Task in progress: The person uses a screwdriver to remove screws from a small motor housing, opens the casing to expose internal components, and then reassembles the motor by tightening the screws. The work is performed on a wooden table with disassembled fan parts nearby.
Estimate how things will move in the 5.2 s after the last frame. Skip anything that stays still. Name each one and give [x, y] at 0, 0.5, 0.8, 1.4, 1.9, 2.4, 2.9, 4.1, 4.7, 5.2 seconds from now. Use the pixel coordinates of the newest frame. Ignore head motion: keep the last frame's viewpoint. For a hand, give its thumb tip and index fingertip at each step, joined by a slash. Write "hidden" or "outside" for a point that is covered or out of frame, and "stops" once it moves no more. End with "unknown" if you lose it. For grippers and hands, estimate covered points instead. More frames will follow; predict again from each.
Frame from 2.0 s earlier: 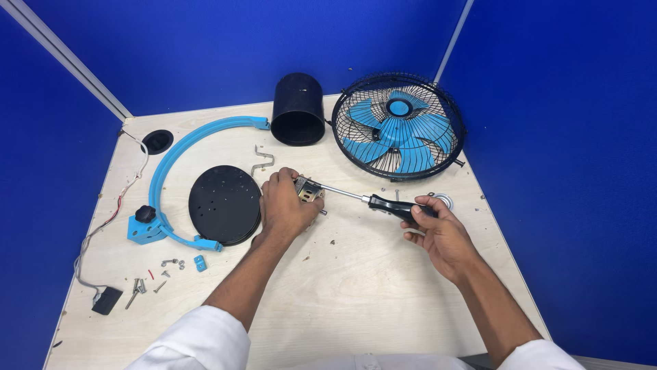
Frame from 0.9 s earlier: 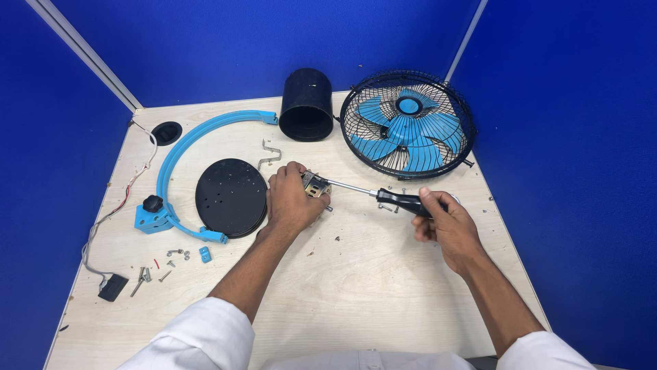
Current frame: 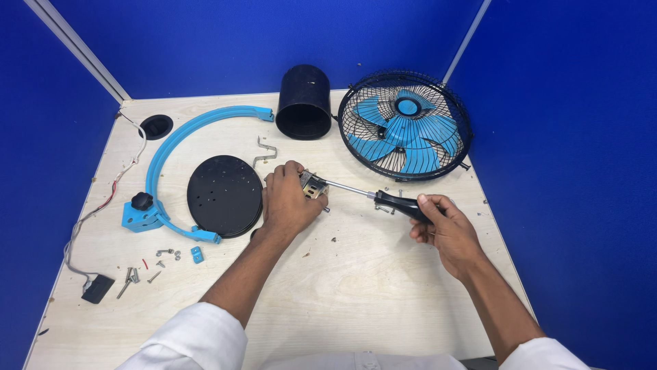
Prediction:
right hand: [424, 200]/[415, 208] [421, 199]/[412, 211] [417, 214]/[418, 205] [413, 215]/[413, 205] [416, 219]/[416, 207] [421, 210]/[417, 203] [414, 211]/[413, 205] [417, 196]/[413, 200] [425, 189]/[415, 203] [420, 195]/[413, 213]

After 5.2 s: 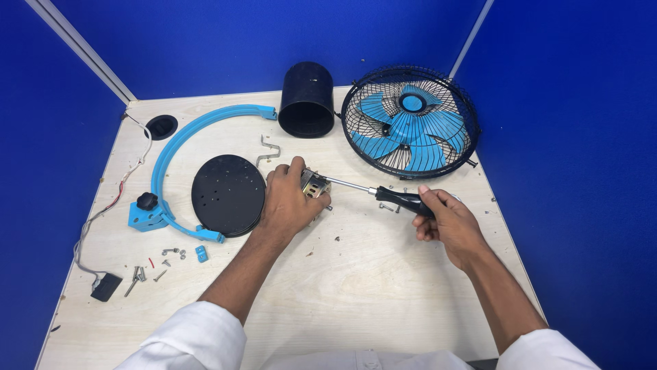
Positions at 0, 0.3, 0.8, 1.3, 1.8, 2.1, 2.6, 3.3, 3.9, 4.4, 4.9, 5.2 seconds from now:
right hand: [424, 192]/[417, 210] [419, 202]/[410, 210] [416, 209]/[414, 204] [419, 203]/[412, 210] [420, 198]/[406, 213] [422, 194]/[409, 211] [418, 194]/[406, 212] [406, 216]/[404, 211] [403, 218]/[399, 208] [413, 195]/[397, 213] [426, 193]/[405, 209] [414, 207]/[413, 202]

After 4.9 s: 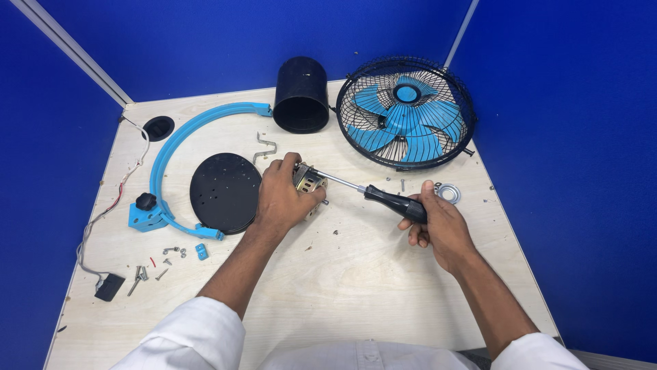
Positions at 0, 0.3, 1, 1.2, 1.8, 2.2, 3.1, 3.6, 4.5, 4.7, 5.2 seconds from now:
right hand: [422, 187]/[403, 203] [410, 201]/[410, 196] [420, 190]/[412, 206] [423, 187]/[409, 204] [434, 179]/[415, 195] [426, 179]/[407, 201] [406, 200]/[405, 195] [408, 192]/[403, 198] [418, 180]/[411, 199] [421, 186]/[413, 195] [416, 183]/[404, 203]

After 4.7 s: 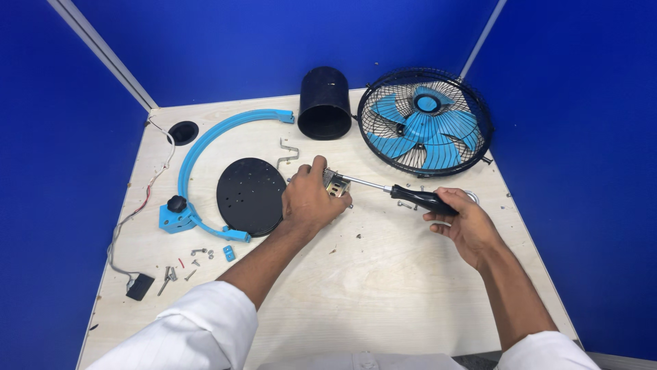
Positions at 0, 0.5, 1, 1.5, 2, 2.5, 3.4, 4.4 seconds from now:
right hand: [445, 190]/[436, 198] [439, 186]/[427, 206] [440, 194]/[429, 216] [439, 192]/[427, 207] [432, 198]/[424, 214] [433, 201]/[428, 205] [433, 203]/[430, 195] [430, 207]/[429, 197]

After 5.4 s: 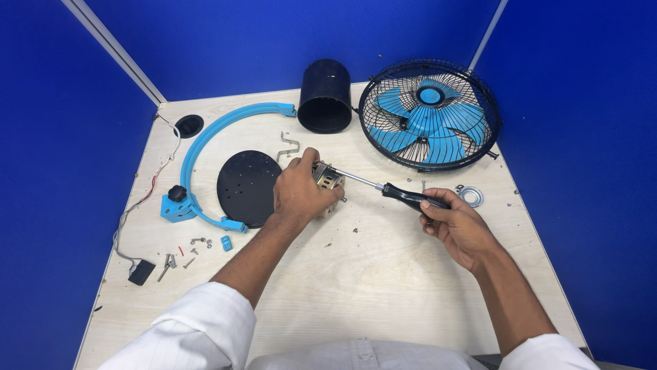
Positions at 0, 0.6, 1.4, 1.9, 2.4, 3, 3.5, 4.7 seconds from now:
right hand: [422, 202]/[420, 197] [429, 194]/[419, 208] [421, 204]/[419, 200] [424, 195]/[418, 199] [437, 190]/[416, 209] [429, 191]/[417, 205] [432, 187]/[417, 213] [430, 189]/[413, 205]

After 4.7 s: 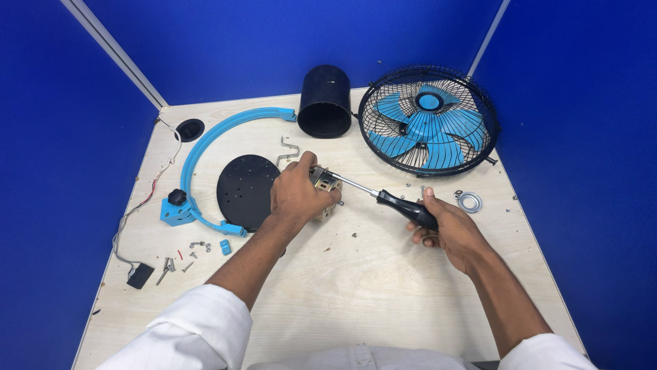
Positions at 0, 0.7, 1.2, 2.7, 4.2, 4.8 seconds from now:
black-handled screwdriver: [384, 196] [384, 194] [386, 195] [382, 195] [379, 203] [371, 211]
right hand: [428, 194]/[411, 210] [419, 209]/[414, 203] [420, 206]/[416, 202] [426, 196]/[412, 216] [407, 213]/[396, 210] [377, 229]/[380, 210]

